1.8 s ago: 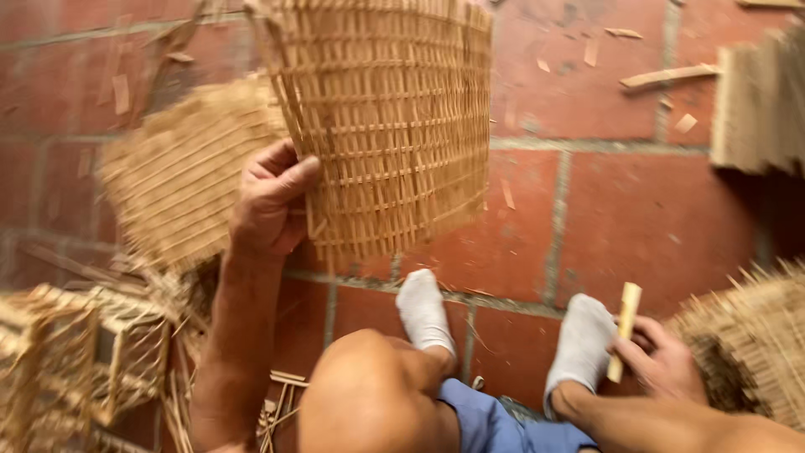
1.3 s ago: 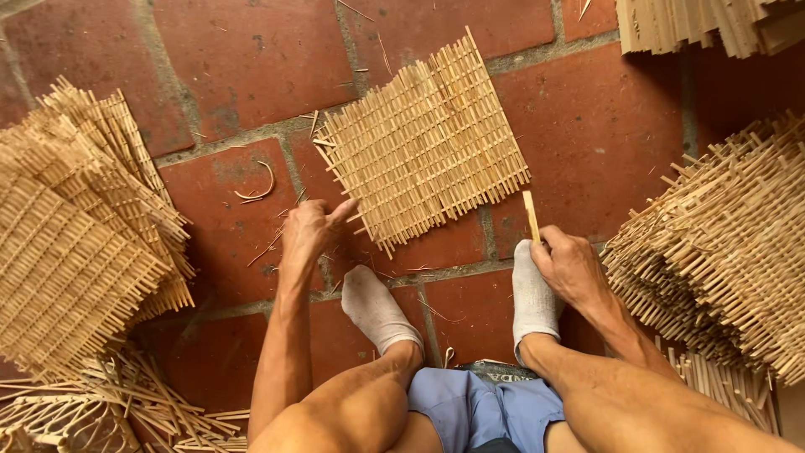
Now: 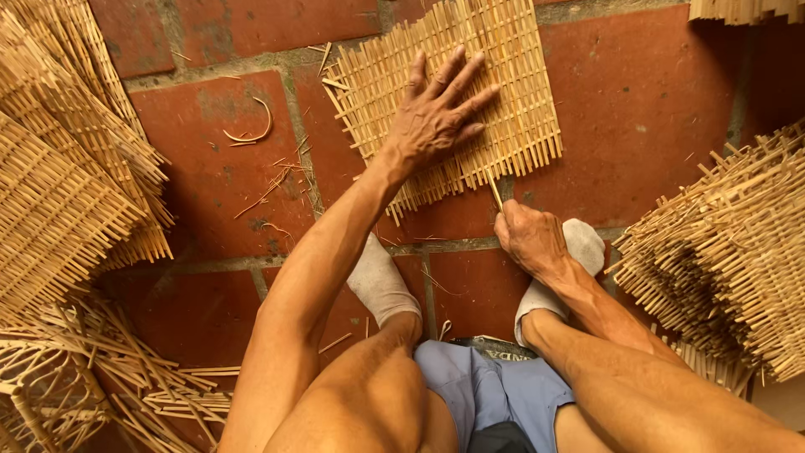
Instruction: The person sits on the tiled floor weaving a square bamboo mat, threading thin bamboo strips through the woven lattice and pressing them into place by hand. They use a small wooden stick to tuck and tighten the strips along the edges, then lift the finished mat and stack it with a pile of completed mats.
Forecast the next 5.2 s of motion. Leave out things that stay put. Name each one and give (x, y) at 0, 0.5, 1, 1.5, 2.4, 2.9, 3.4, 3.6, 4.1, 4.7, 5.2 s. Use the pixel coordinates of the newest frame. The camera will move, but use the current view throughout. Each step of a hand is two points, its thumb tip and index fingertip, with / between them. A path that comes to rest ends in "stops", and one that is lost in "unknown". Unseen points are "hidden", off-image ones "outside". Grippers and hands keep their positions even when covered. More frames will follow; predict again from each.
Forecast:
woven bamboo mat with loose edge strips: (447, 98) (452, 96) (460, 99) (466, 101) (465, 99) (466, 100) (462, 99) (460, 105) (457, 103) (457, 101) (450, 103)
small flat wooden stick: (501, 205) (476, 214) (460, 218) (462, 213) (440, 215) (427, 219) (461, 215) (456, 211) (437, 221) (438, 218) (479, 202)
left hand: (488, 128)/(500, 79) (467, 123)/(473, 70) (459, 129)/(462, 77) (461, 129)/(466, 78) (462, 128)/(466, 77) (460, 127)/(464, 77) (463, 126)/(462, 77) (471, 123)/(464, 72) (467, 124)/(466, 73) (466, 127)/(465, 76) (487, 131)/(481, 73)
right hand: (501, 213)/(512, 222) (482, 227)/(495, 231) (465, 228)/(478, 236) (463, 226)/(477, 232) (442, 228)/(455, 233) (428, 230)/(440, 234) (462, 228)/(475, 232) (457, 224)/(469, 231) (446, 234)/(459, 237) (445, 230)/(454, 233) (478, 215)/(490, 217)

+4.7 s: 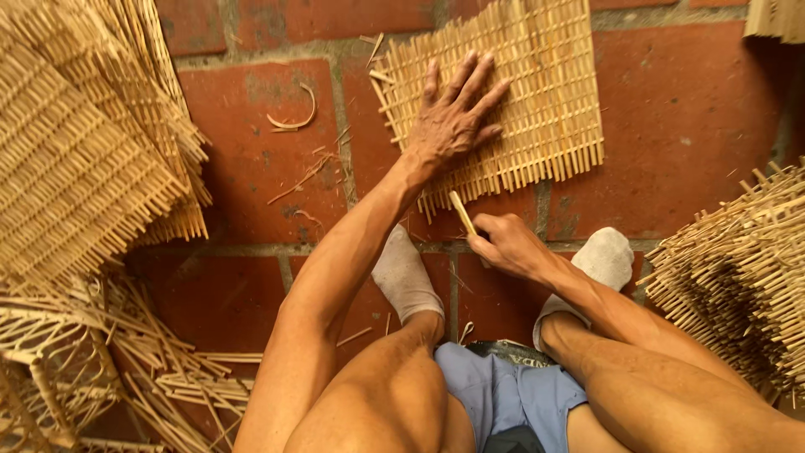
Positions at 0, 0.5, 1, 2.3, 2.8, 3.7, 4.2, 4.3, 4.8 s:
woven bamboo mat with loose edge strips: (493, 106) (488, 106) (485, 103) (485, 118) (496, 159) stops
small flat wooden stick: (467, 220) (509, 207) (533, 209) (597, 201) (607, 13) (557, 33) (536, 19) (531, 21) (531, 7)
left hand: (503, 131)/(506, 80) (523, 137)/(522, 78) (491, 185)/(522, 94) (539, 171)/(550, 112) (561, 226)/(581, 178) (555, 214)/(567, 159) (547, 210)/(555, 153) stops
right hand: (473, 233)/(482, 236) (508, 220)/(519, 224) (536, 226)/(538, 229) (593, 215)/(592, 218) (603, 12)/(608, 20) (548, 17)/(557, 27) (529, 5)/(536, 17) (522, 9)/(531, 22) (516, 6)/(521, 17)

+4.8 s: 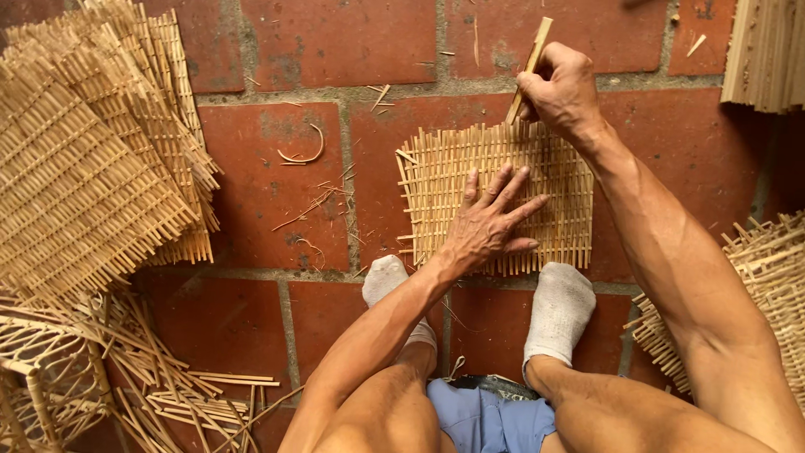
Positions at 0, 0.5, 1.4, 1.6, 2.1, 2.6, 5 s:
square woven bamboo mat: (80, 189) (80, 189) (80, 189) (80, 189) (80, 189) (80, 189) (62, 161)
small flat wooden stick: (528, 70) (478, 95) (431, 114) (436, 98) (440, 82) (587, 77) hidden
left hand: (536, 249)/(543, 197) (524, 248)/(524, 196) (517, 243)/(517, 190) (517, 245)/(518, 191) (516, 243)/(516, 187) (531, 243)/(531, 188) outside
right hand: (515, 69)/(519, 78) (471, 82)/(479, 90) (421, 95)/(432, 103) (421, 88)/(431, 99) (436, 72)/(443, 81) (574, 72)/(576, 84) unknown

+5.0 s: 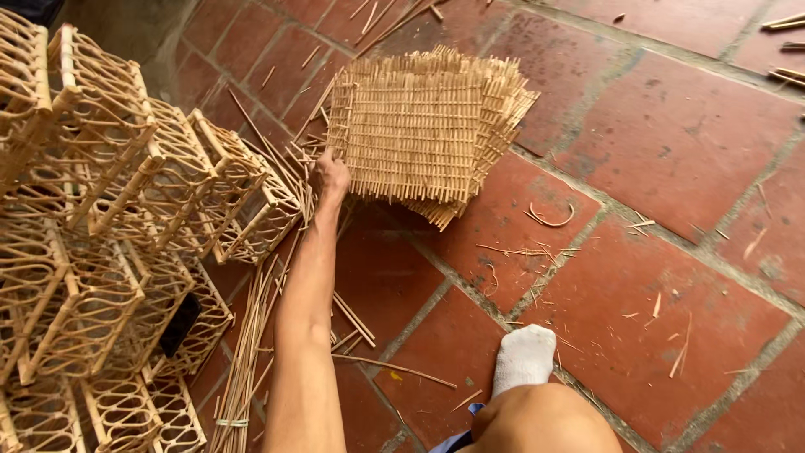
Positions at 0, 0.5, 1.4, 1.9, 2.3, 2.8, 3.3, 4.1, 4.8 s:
square woven bamboo mat: (405, 135) (408, 140) (697, 348) (683, 391) (685, 396) (688, 394) (694, 396) stops
left hand: (339, 151)/(337, 141) (355, 139)/(331, 120) (625, 306)/(633, 297) outside outside outside outside/(738, 448) outside/(733, 447) (682, 447)/(721, 403)

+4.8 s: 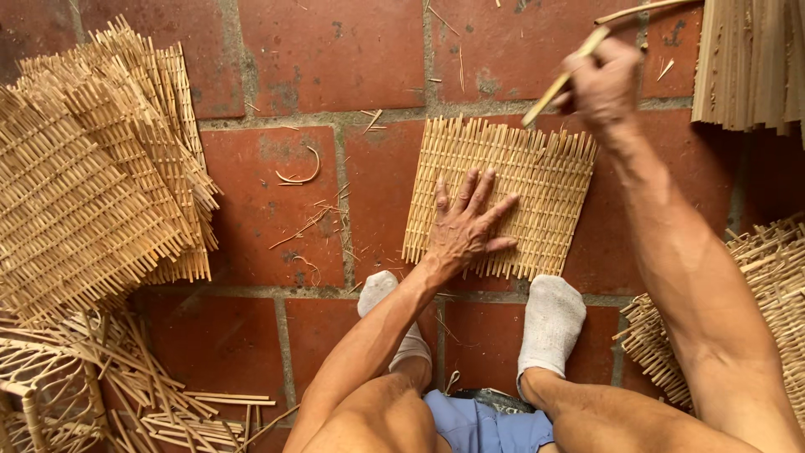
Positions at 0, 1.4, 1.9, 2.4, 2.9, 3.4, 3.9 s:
small flat wooden stick: (565, 76) (483, 96) (472, 84) (474, 88) (557, 103) (546, 104) (531, 103)
left hand: (518, 245)/(517, 192) (508, 239)/(501, 182) (506, 234)/(500, 179) (501, 235)/(495, 182) (540, 256)/(545, 203) stops
right hand: (575, 48)/(570, 65) (487, 71)/(489, 86) (473, 57)/(469, 75) (473, 58)/(472, 76) (560, 76)/(557, 93) (541, 80)/(542, 99) (530, 64)/(530, 90)

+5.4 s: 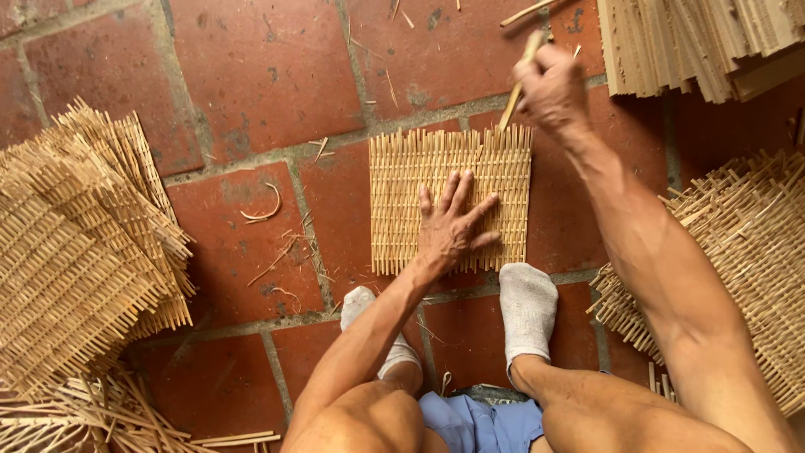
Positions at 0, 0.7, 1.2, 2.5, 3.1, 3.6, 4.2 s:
square woven bamboo mat: (450, 201) (442, 190) (468, 160) stops
small flat wooden stick: (519, 81) (533, 173) (514, 236) (500, 255) (500, 261) (502, 251) (515, 243)
left hand: (496, 235)/(492, 195) (363, 187)/(362, 185) (400, 194)/(380, 208) (466, 192)/(466, 158) (471, 185)/(468, 149) (473, 188)/(475, 154) (482, 192)/(485, 154)
right hand: (519, 60)/(520, 81) (535, 159)/(539, 174) (519, 246)/(521, 242) (504, 264)/(518, 268) (505, 267)/(516, 271) (511, 259)/(523, 266) (529, 256)/(542, 263)

